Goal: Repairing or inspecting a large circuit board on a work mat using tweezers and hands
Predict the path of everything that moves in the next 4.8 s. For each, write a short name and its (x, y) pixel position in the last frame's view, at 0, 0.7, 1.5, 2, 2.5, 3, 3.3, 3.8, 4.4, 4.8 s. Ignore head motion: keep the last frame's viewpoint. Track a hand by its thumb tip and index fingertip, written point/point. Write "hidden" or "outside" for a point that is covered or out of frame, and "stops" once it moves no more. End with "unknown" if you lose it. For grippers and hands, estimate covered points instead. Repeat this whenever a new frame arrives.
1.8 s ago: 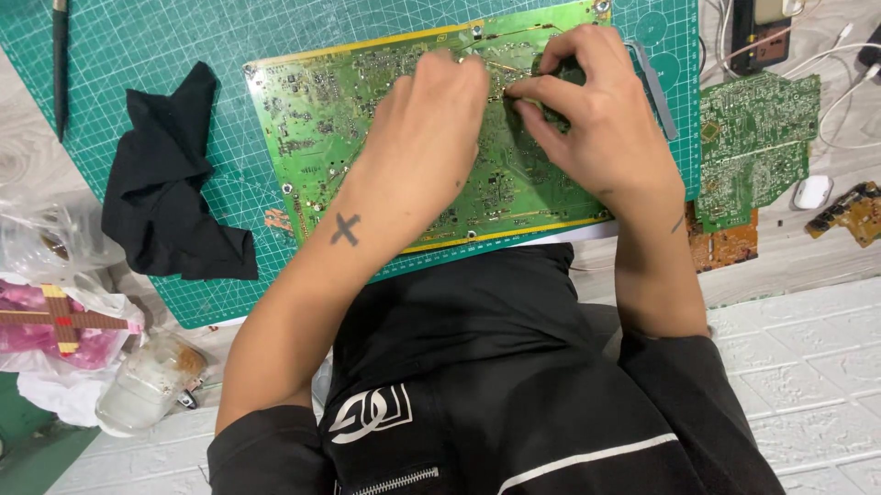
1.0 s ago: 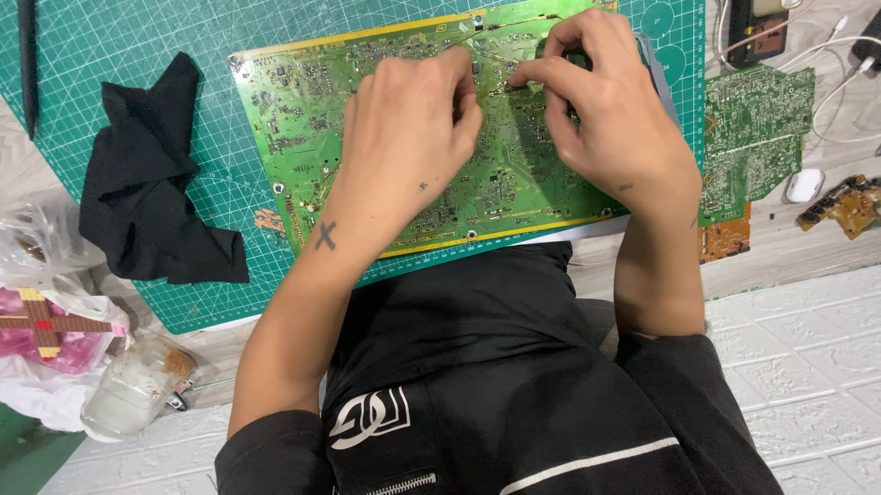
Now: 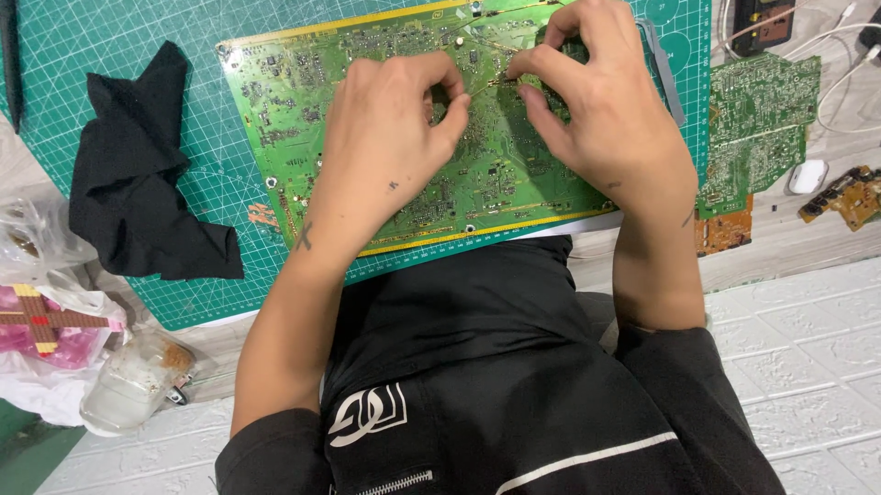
left hand: (450, 101)/(451, 105) (449, 96)/(447, 99) (451, 104)/(448, 105) (441, 94)/(435, 94) (456, 78)/(435, 84) (449, 80)/(438, 88) (447, 94)/(472, 84) (445, 101)/(467, 80) (442, 108)/(464, 73) (441, 110)/(465, 72)
right hand: (522, 92)/(514, 72) (524, 93)/(523, 69) (529, 93)/(509, 73) (526, 95)/(510, 79) (522, 97)/(511, 82) (522, 97)/(509, 81) (525, 97)/(512, 81) (526, 94)/(515, 81) (532, 94)/(525, 63) (531, 98)/(528, 86)

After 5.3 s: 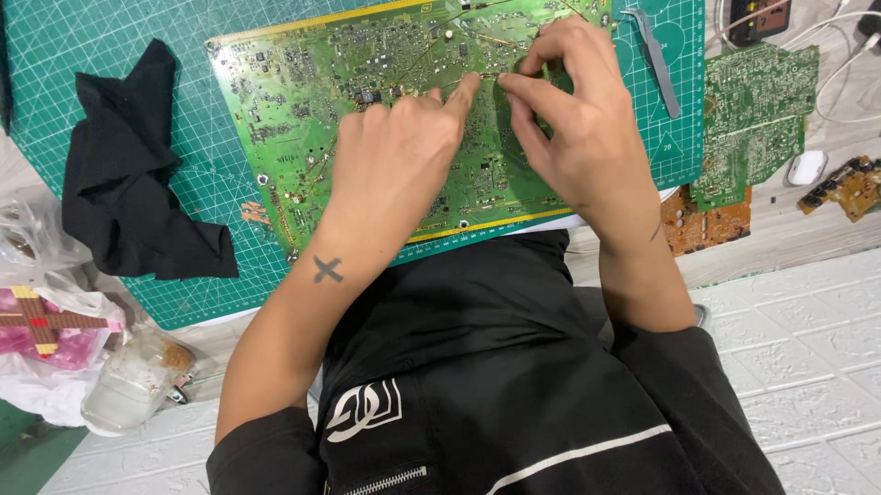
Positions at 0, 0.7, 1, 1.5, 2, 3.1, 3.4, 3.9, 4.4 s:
grey metal tweezers: (658, 62) (651, 47) (690, 41) hidden hidden hidden hidden hidden hidden
right hand: (508, 98)/(503, 85) (648, 61)/(663, 18) (686, 55)/(685, 26) (551, 95)/(533, 78) (534, 82)/(521, 68) (529, 87)/(511, 66) (528, 89)/(511, 69) (530, 80)/(512, 64) (522, 85)/(507, 71)

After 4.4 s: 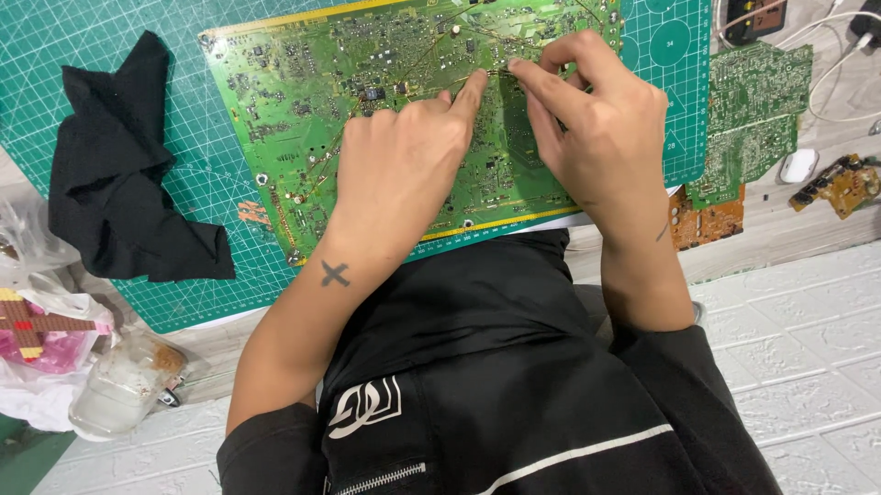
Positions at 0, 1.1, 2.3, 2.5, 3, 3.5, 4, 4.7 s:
left hand: (447, 117)/(464, 60) (450, 118)/(480, 47) stops
right hand: (529, 78)/(515, 63) (531, 80)/(514, 58) (539, 85)/(519, 70) (543, 84)/(524, 71) (547, 78)/(525, 69) (550, 81)/(527, 67) (546, 82)/(526, 67) (544, 91)/(530, 69)

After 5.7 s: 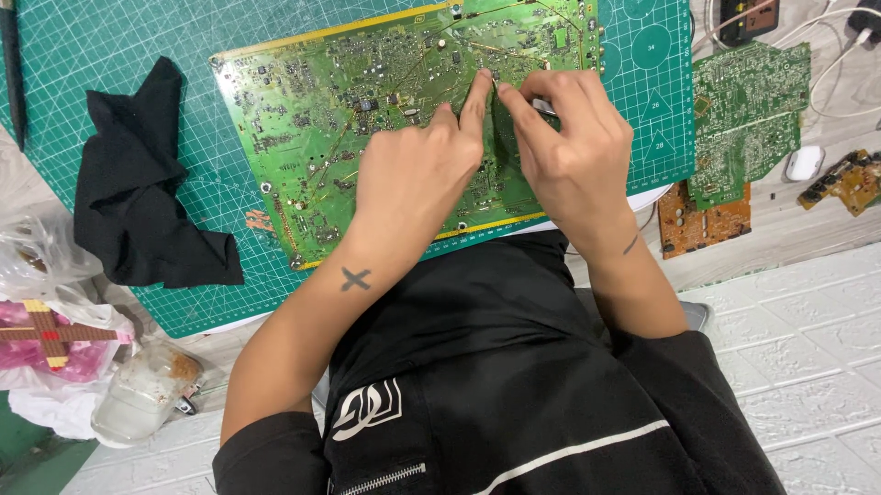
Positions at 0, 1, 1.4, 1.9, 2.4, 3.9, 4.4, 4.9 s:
left hand: (452, 126)/(471, 62) (451, 123)/(469, 63) (454, 125)/(471, 63) (453, 126)/(472, 62) (454, 130)/(472, 63) (445, 112)/(486, 74) (447, 121)/(490, 76) (426, 122)/(452, 79)
right hand: (517, 101)/(502, 86) (518, 102)/(503, 82) (518, 104)/(502, 83) (515, 102)/(501, 84) (518, 108)/(502, 87) (558, 102)/(535, 69) (526, 115)/(519, 101) (534, 107)/(520, 91)

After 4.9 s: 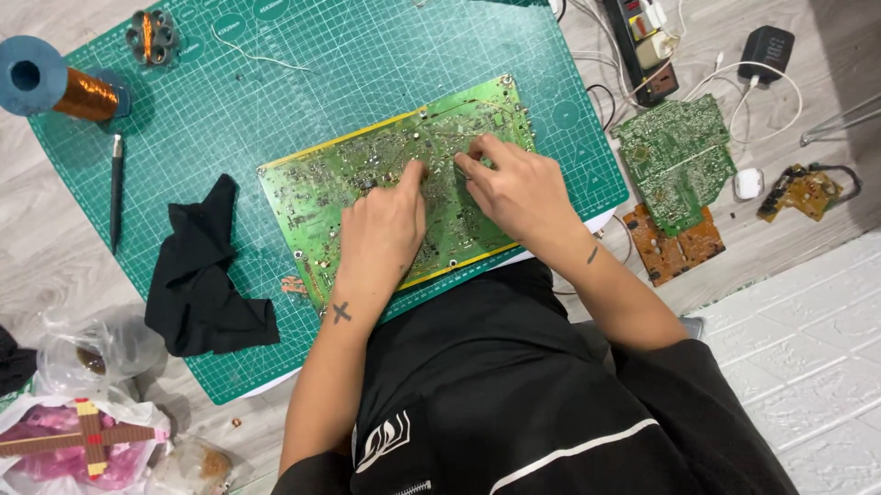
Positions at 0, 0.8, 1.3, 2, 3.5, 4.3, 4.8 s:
left hand: (399, 191)/(413, 163) (398, 197)/(415, 176) (396, 197)/(414, 177) (379, 175)/(398, 161) (383, 172)/(405, 156) (381, 166)/(397, 153) (384, 166)/(409, 149)
right hand: (471, 172)/(459, 164) (474, 162)/(460, 155) (473, 158)/(460, 156) (476, 157)/(468, 155) (474, 149)/(466, 142) (471, 148)/(453, 148) (470, 156)/(456, 153)

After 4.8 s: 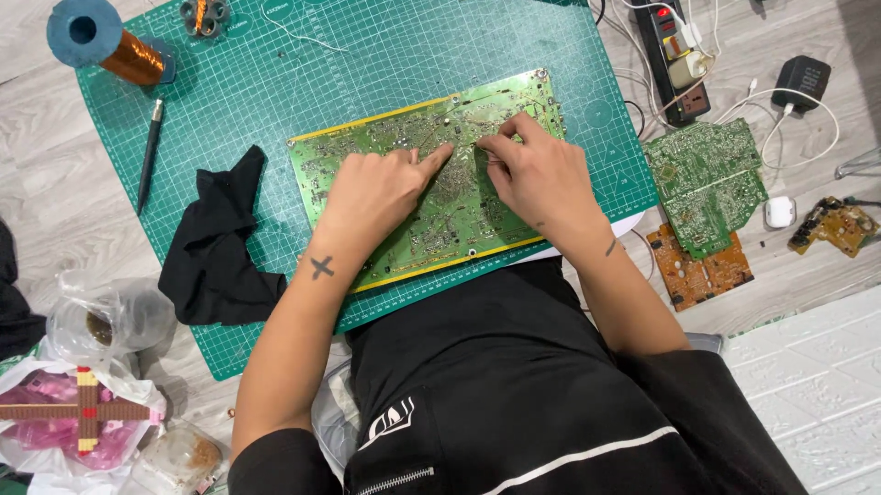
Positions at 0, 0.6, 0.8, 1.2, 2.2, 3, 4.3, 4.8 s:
grey metal tweezers: hidden hidden hidden hidden (492, 151) (474, 148) (456, 155) (455, 154)
left hand: (417, 158)/(442, 146) (417, 168)/(437, 154) (412, 175)/(436, 149) (411, 174)/(434, 148) (400, 167)/(419, 157) (397, 185)/(418, 160) stops
right hand: (499, 157)/(486, 153) (494, 162)/(486, 153) (516, 152)/(500, 132) (545, 144)/(520, 119) (483, 165)/(482, 148) (483, 152)/(470, 142) (472, 155)/(462, 146) (472, 154)/(465, 145)

